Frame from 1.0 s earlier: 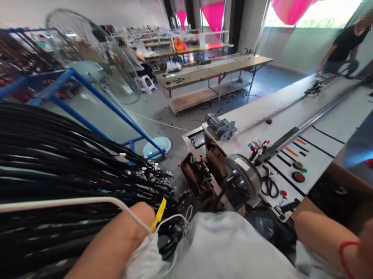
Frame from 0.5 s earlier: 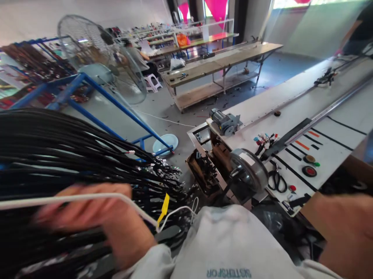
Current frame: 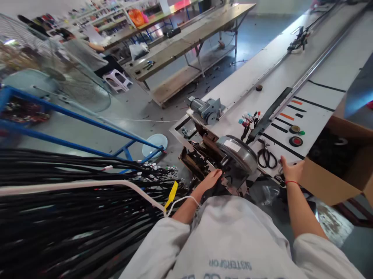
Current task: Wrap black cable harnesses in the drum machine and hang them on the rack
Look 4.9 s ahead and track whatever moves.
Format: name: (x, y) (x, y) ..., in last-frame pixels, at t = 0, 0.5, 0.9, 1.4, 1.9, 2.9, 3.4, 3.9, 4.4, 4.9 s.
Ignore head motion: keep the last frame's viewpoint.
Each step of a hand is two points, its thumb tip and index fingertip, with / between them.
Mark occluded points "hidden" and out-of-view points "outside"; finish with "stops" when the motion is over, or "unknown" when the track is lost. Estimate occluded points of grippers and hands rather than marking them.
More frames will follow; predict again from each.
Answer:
black cable harness: (219, 175) (213, 184) (217, 176) (220, 173) (213, 184) (215, 183) (215, 182) (215, 181) (215, 181) (220, 173)
left hand: (223, 171)/(225, 176) (211, 188)/(210, 195) (219, 177)/(218, 183) (221, 173)/(219, 181) (210, 189)/(209, 194) (217, 191)/(210, 193) (211, 185)/(211, 190) (219, 186)/(214, 193) (212, 185)/(211, 191) (222, 175)/(221, 179)
right hand: (279, 157)/(301, 160) (280, 157)/(303, 161) (281, 158)/(303, 160) (281, 157)/(302, 161) (281, 158)/(302, 162) (283, 158)/(301, 162) (283, 158)/(301, 162) (287, 158)/(301, 162) (283, 158)/(301, 162) (283, 159)/(301, 163)

